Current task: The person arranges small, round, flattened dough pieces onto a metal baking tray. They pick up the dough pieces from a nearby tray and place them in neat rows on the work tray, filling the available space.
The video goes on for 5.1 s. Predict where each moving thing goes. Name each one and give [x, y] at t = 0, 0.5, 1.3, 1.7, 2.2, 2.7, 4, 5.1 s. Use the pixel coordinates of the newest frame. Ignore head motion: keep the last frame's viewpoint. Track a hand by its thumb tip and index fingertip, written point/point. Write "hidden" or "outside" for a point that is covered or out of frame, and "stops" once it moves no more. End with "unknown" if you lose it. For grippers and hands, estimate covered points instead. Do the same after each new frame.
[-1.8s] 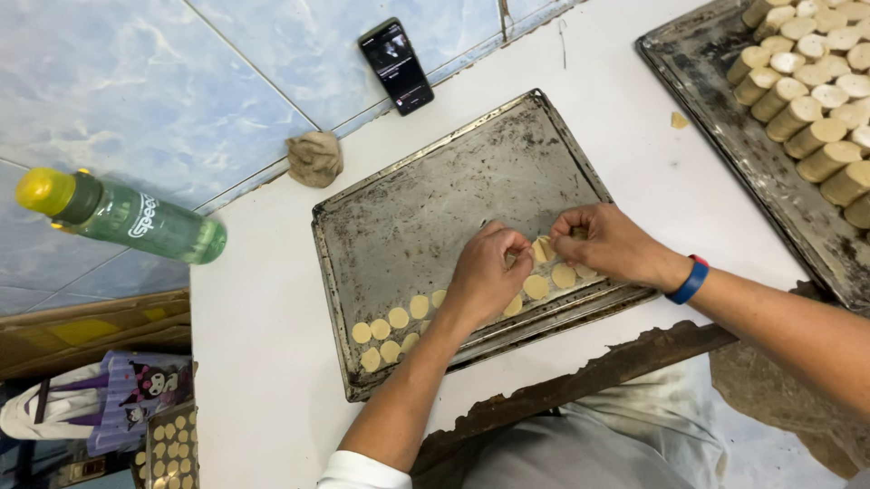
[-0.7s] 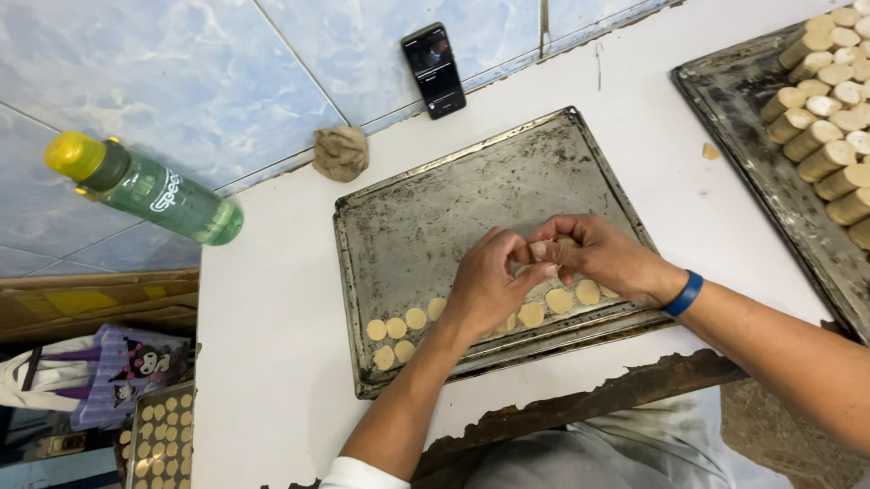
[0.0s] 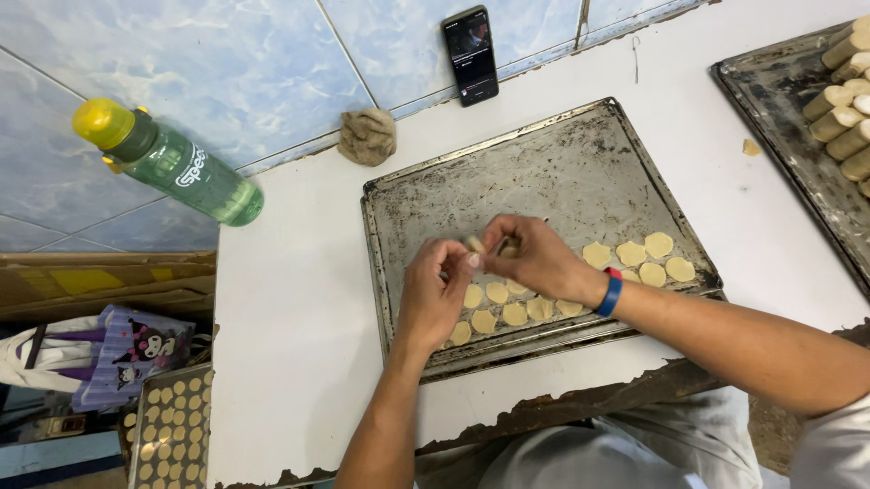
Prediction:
stack of dough slices: [506, 247] [454, 264] [447, 270] [482, 252] [506, 265] [509, 261] [531, 257] [598, 234]
left hand: [474, 259]/[464, 263] [395, 271]/[396, 274] [419, 285]/[410, 293] [443, 277]/[427, 285] [480, 264]/[473, 262] [479, 266]/[479, 271] [497, 262]/[483, 268] [507, 258]/[501, 254]
right hand: [479, 266]/[488, 256] [456, 264]/[459, 273] [442, 272]/[447, 280] [476, 266]/[476, 257] [495, 258]/[485, 262] [484, 275]/[479, 259] [526, 260]/[528, 259] [588, 243]/[578, 236]

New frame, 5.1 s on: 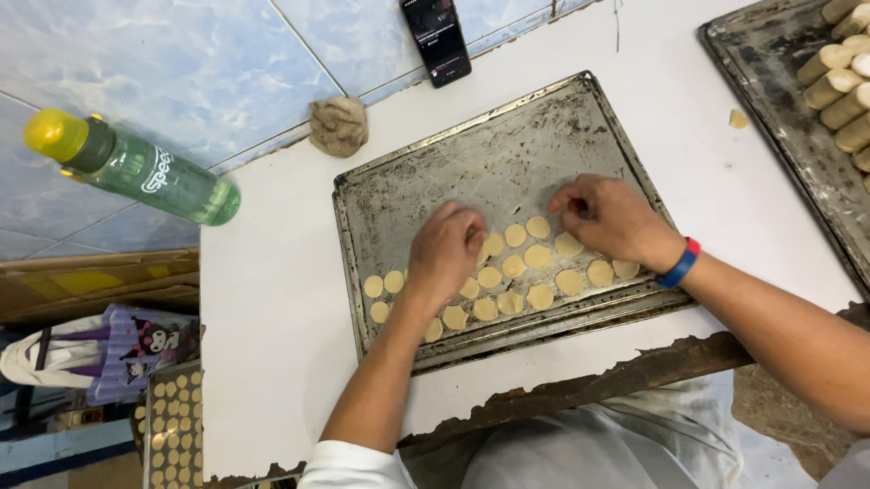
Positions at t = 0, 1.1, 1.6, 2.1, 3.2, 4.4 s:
stack of dough slices: [576, 209] [550, 224] [566, 218] [610, 214] [596, 202] hidden
left hand: [485, 239]/[479, 236] [534, 225]/[530, 230] [557, 221]/[549, 225] [556, 216]/[549, 214] [573, 210]/[562, 216] [333, 247]/[333, 244]
right hand: [566, 220]/[557, 213] [550, 223]/[545, 225] [567, 225]/[562, 227] [599, 220]/[599, 211] [612, 200]/[606, 203] [807, 78]/[831, 15]

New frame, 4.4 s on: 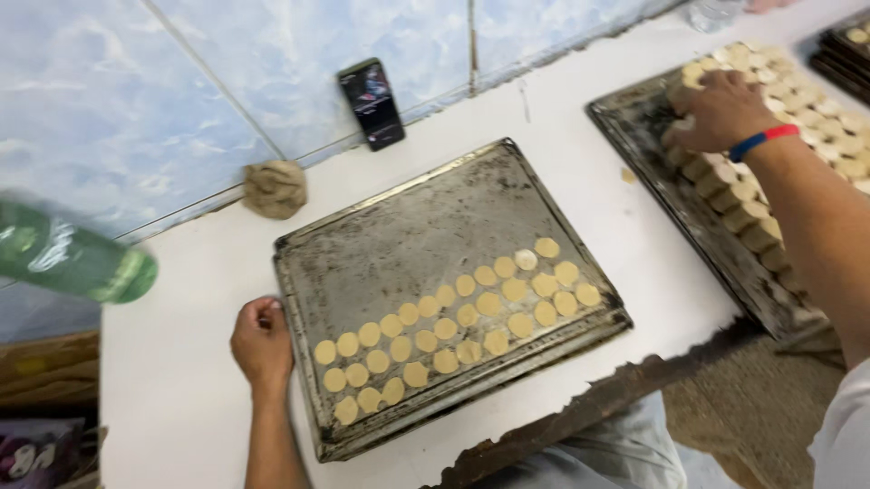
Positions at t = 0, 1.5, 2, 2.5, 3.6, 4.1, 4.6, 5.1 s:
stack of dough slices: [684, 133] [343, 276] [347, 282] [360, 287] [355, 282] [355, 286] [366, 288] [352, 287]
left hand: [275, 306]/[275, 303] [316, 281]/[324, 290] [324, 292]/[330, 297] [314, 299]/[307, 303] [333, 295]/[336, 301] [329, 296]/[328, 302] [344, 305]/[330, 316] [338, 294]/[331, 299]
right hand: [669, 142]/[676, 97] [339, 277]/[339, 280] [341, 287]/[351, 287] [345, 274]/[351, 282] [338, 298]/[354, 297] [350, 283]/[355, 288] [356, 280]/[360, 288] [347, 287]/[353, 293]

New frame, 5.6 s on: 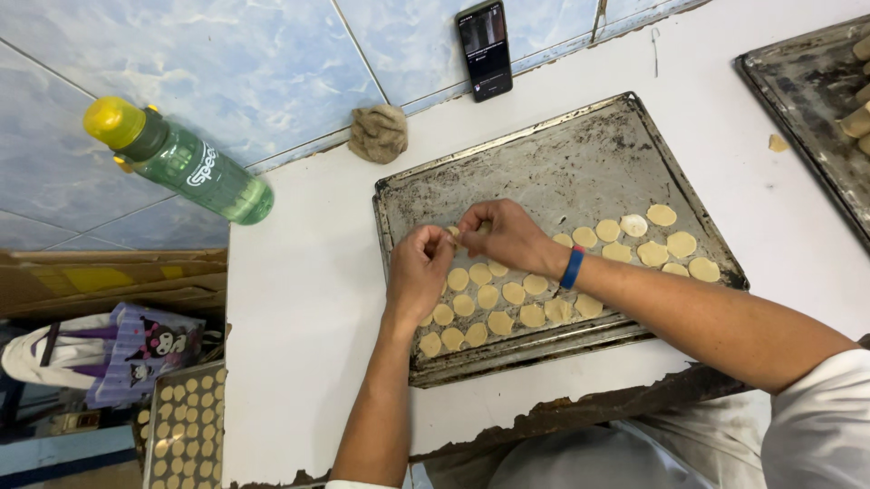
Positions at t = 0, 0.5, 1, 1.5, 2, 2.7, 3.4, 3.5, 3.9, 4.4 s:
stack of dough slices: [466, 235] [484, 228] [499, 227] [539, 211] [559, 215] [556, 213] [597, 193] [598, 195] [592, 208] [604, 209]
left hand: [447, 240]/[448, 245] [450, 241]/[442, 250] [476, 236]/[467, 246] [520, 243]/[502, 244] [536, 222]/[534, 225] [536, 210]/[536, 220] [547, 222]/[545, 220] [544, 225]/[546, 222] [571, 211]/[564, 216] [548, 225]/[542, 227]
right hand: [461, 239]/[464, 239] [487, 228]/[486, 232] [498, 231]/[497, 237] [532, 219]/[518, 209] [549, 220]/[542, 221] [562, 215]/[560, 217] [598, 198]/[597, 201] [598, 197]/[601, 201] [584, 209]/[582, 220] [597, 211]/[597, 207]

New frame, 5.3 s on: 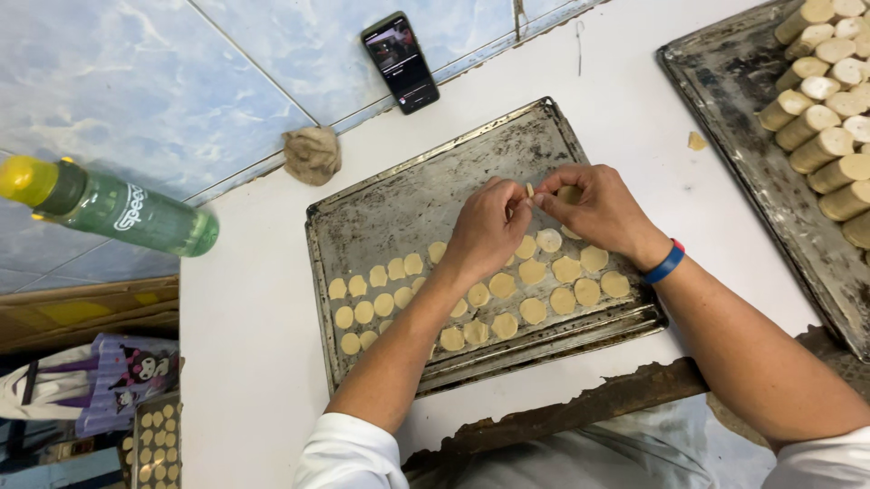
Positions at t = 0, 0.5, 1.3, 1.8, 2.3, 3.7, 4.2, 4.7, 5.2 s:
metal baking tray: [465, 250] [465, 250] [465, 250] [465, 250] [465, 250] [465, 250] [465, 250] [444, 261] [422, 275]
stack of dough slices: [563, 196] [571, 196] [578, 166] [615, 148] [587, 165] [546, 184] hidden hidden hidden
left hand: [527, 206]/[521, 209] [516, 218]/[508, 225] [565, 189]/[558, 193] [567, 186]/[559, 196] [559, 170]/[543, 182] [510, 204]/[529, 184] [434, 191]/[419, 145] [298, 239]/[294, 208] [302, 244]/[301, 219]
right hand: [538, 201]/[541, 201] [567, 196]/[569, 193] [584, 171]/[585, 163] [624, 140]/[627, 149] [591, 163]/[591, 169] [540, 191]/[553, 190] [637, 109]/[617, 127] [535, 91]/[537, 106] [574, 92]/[570, 107]

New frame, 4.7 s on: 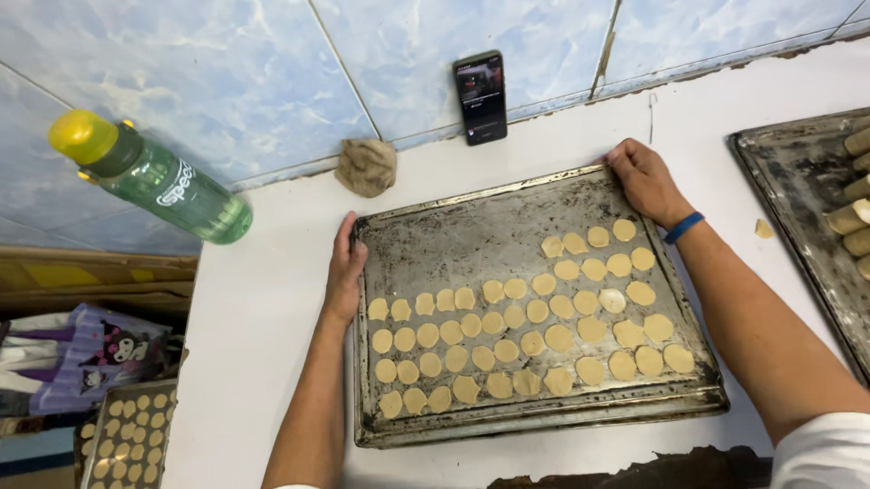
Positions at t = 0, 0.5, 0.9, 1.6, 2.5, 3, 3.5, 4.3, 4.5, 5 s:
stack of dough slices: hidden hidden hidden [805, 195] [559, 229] [571, 230] [561, 245] [546, 256] [556, 248] [525, 245]
left hand: [360, 248]/[353, 214] [359, 252]/[356, 227] [361, 238]/[355, 219] [370, 244]/[359, 224] [534, 231]/[532, 240] [524, 255]/[513, 263] [522, 268]/[526, 264] [517, 262]/[507, 263] [502, 261]/[498, 259] [515, 258]/[498, 262]
right hand: [611, 151]/[607, 166] [651, 161]/[642, 174] outside/[861, 102] [815, 214]/[800, 193] [561, 214]/[547, 217] [562, 240]/[552, 226] [555, 243]/[553, 244] [544, 261]/[543, 256] [553, 254]/[551, 250] [522, 240]/[509, 236]

